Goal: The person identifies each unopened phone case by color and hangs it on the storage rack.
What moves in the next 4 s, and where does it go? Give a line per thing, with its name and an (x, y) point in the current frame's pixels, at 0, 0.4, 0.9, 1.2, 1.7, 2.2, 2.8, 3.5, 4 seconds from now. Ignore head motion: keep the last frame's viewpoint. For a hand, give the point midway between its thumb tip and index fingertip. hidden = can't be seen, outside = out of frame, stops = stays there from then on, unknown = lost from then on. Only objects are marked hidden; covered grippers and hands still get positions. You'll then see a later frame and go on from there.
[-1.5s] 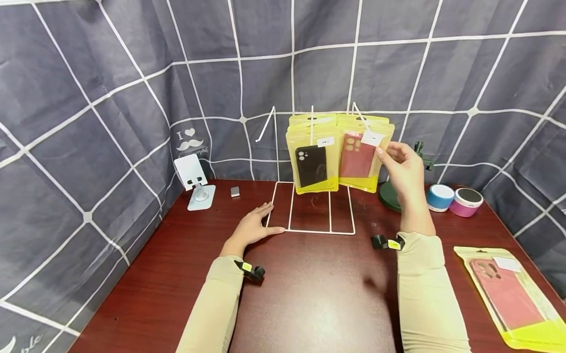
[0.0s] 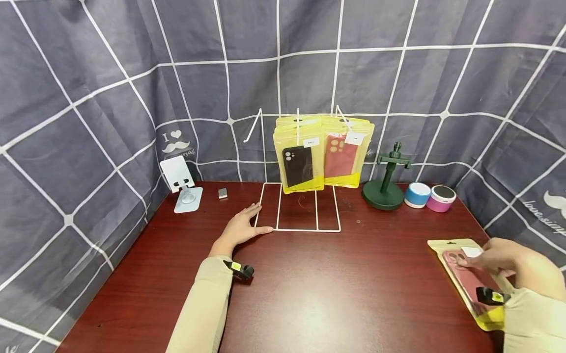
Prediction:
pink phone case in yellow packet: hidden (451, 279) (445, 278) (440, 267) (434, 256) (403, 214) (361, 176) (352, 170) (350, 162)

